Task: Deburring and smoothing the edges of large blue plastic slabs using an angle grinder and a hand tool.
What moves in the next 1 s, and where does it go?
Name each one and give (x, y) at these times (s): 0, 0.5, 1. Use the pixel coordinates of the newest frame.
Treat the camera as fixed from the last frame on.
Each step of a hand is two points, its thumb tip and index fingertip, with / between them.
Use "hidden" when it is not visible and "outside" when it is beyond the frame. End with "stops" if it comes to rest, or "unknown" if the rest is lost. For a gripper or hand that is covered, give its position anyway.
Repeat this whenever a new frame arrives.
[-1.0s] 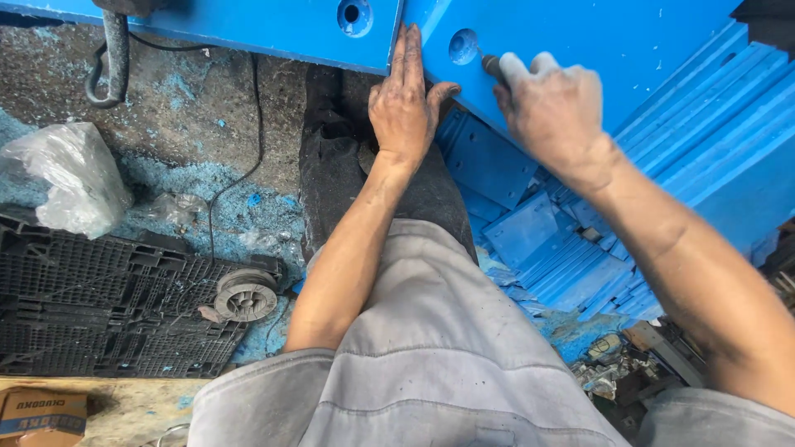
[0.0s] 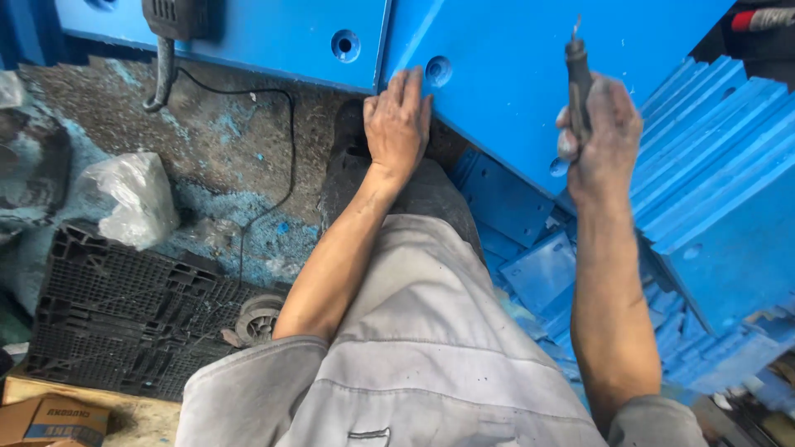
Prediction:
dark-handled deburring hand tool: (579, 84) (447, 106) outside
left hand: (432, 102)/(400, 58) (306, 153)/(302, 154) (170, 35)/outside
right hand: (567, 97)/(550, 90) (456, 112)/(450, 97) (286, 51)/(288, 15)

